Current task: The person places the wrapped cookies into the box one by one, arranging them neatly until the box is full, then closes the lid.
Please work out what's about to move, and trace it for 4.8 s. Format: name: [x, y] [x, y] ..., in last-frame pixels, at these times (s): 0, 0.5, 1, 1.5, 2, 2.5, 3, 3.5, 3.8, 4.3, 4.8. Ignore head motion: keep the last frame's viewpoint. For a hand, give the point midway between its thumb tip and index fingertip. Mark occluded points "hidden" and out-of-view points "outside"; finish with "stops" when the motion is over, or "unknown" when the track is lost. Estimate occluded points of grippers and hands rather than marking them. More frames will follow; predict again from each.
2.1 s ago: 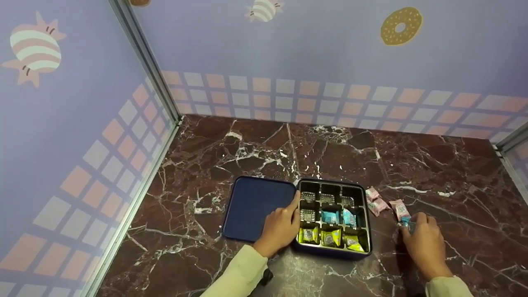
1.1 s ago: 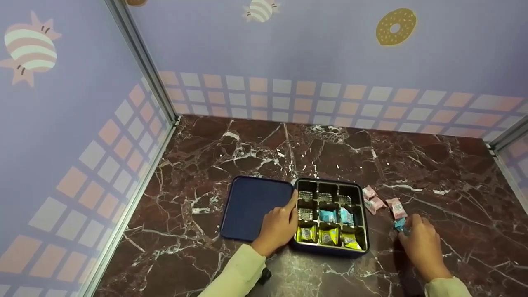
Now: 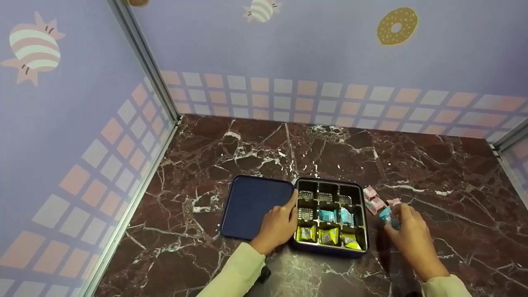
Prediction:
blue wrapped cookie: [388, 215] [384, 210] [372, 206] [351, 206] [337, 204] [327, 205] [323, 205] [317, 207] [312, 206] [307, 207] [303, 209]
right hand: [387, 215] [383, 206] [370, 202] [349, 201] [333, 200] [324, 201] [319, 202] [313, 202] [310, 202] [305, 202] [301, 204]

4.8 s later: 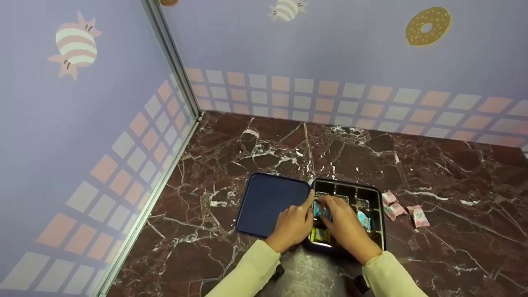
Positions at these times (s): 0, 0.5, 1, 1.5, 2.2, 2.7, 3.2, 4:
right hand: [318, 205] [318, 205] [322, 203] [328, 202] [339, 201] [346, 202] [355, 203] [365, 204]

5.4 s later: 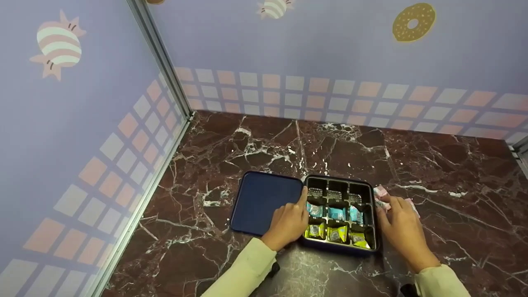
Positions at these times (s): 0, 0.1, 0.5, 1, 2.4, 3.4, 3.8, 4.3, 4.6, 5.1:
pink wrapped cookie: [412, 205] [412, 205] hidden hidden [401, 213] [403, 210] [403, 208] [402, 205] [399, 202] [392, 196]
right hand: [377, 199] [379, 200] [384, 201] [390, 202] [395, 208] [402, 209] [404, 208] [403, 204] [399, 202] [395, 197]

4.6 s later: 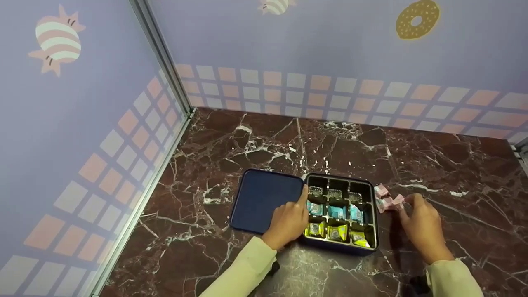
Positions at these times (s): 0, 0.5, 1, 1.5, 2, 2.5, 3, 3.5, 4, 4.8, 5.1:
pink wrapped cookie: [400, 201] [393, 195] [384, 191] [373, 191] [363, 190] [358, 190] [357, 192] stops
right hand: [400, 201] [396, 197] [386, 192] [374, 190] [363, 189] [359, 189] [357, 189] [359, 188] [371, 190] [383, 199] [381, 199]

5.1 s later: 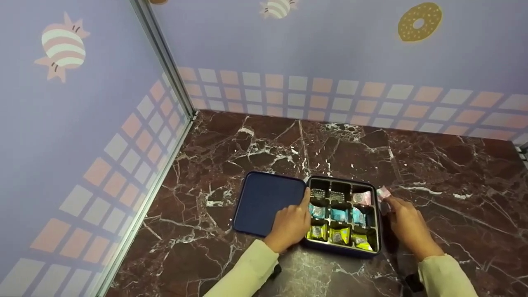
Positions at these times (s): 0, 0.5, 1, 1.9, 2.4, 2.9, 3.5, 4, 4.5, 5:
pink wrapped cookie: [385, 207] [385, 207] [385, 208] [386, 206] [386, 203] [387, 199] [379, 195] [370, 197] [361, 196] [354, 195]
right hand: [383, 202] [384, 202] [382, 204] [382, 202] [383, 199] [385, 194] [378, 190] [368, 190] [360, 190] [353, 189]

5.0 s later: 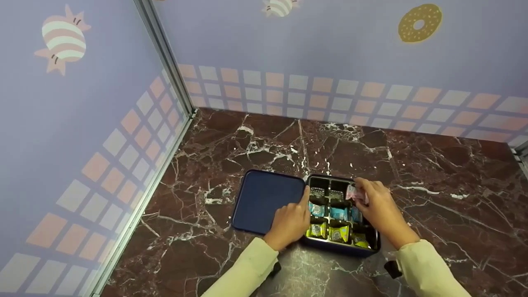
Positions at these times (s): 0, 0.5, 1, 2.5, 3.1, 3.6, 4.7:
pink wrapped cookie: [354, 193] [347, 192] [341, 191] [337, 192] stops
right hand: [353, 187] [345, 185] [340, 185] [359, 187] [370, 185] [379, 186] [378, 190]

